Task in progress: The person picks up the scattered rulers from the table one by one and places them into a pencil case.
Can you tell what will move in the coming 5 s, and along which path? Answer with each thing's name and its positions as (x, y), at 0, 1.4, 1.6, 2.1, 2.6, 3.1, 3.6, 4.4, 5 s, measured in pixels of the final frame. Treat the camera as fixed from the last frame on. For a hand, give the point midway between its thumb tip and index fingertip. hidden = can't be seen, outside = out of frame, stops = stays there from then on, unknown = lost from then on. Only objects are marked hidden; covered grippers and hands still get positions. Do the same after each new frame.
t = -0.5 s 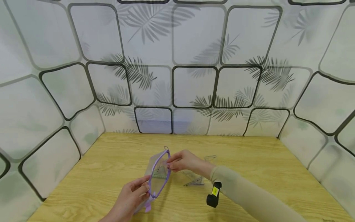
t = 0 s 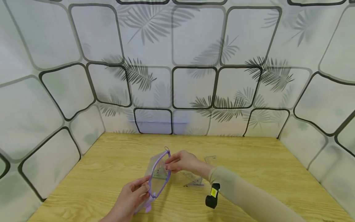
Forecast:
right hand: (166, 165) (172, 161) (174, 161) (179, 159) (184, 159) (189, 160) (191, 163) (190, 168) (190, 170)

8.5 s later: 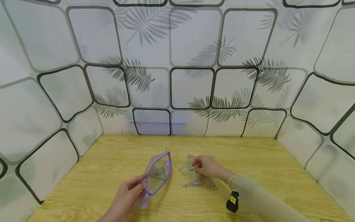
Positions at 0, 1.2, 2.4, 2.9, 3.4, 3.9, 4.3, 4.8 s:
wide clear set square: (189, 172) (188, 172) (189, 171) (189, 170) (187, 168) (186, 166) (185, 165) (179, 165)
right hand: (193, 168) (193, 169) (192, 168) (192, 165) (191, 164) (189, 161) (188, 160) (182, 160)

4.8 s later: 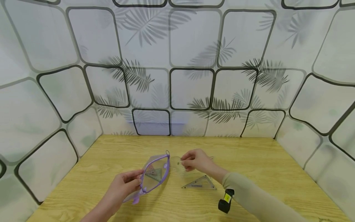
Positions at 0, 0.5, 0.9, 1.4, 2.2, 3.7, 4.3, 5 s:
wide clear set square: (178, 166) (174, 166) (169, 166) (163, 167) (160, 168) (159, 170) (158, 171) hidden
right hand: (181, 161) (177, 161) (174, 161) (170, 161) (167, 160) (168, 159) (173, 162) (184, 168)

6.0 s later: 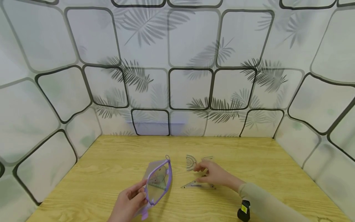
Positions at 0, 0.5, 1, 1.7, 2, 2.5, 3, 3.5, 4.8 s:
right hand: (194, 175) (197, 177) (197, 179) (200, 183) (200, 183) (200, 183) (201, 183) (202, 183) (206, 178)

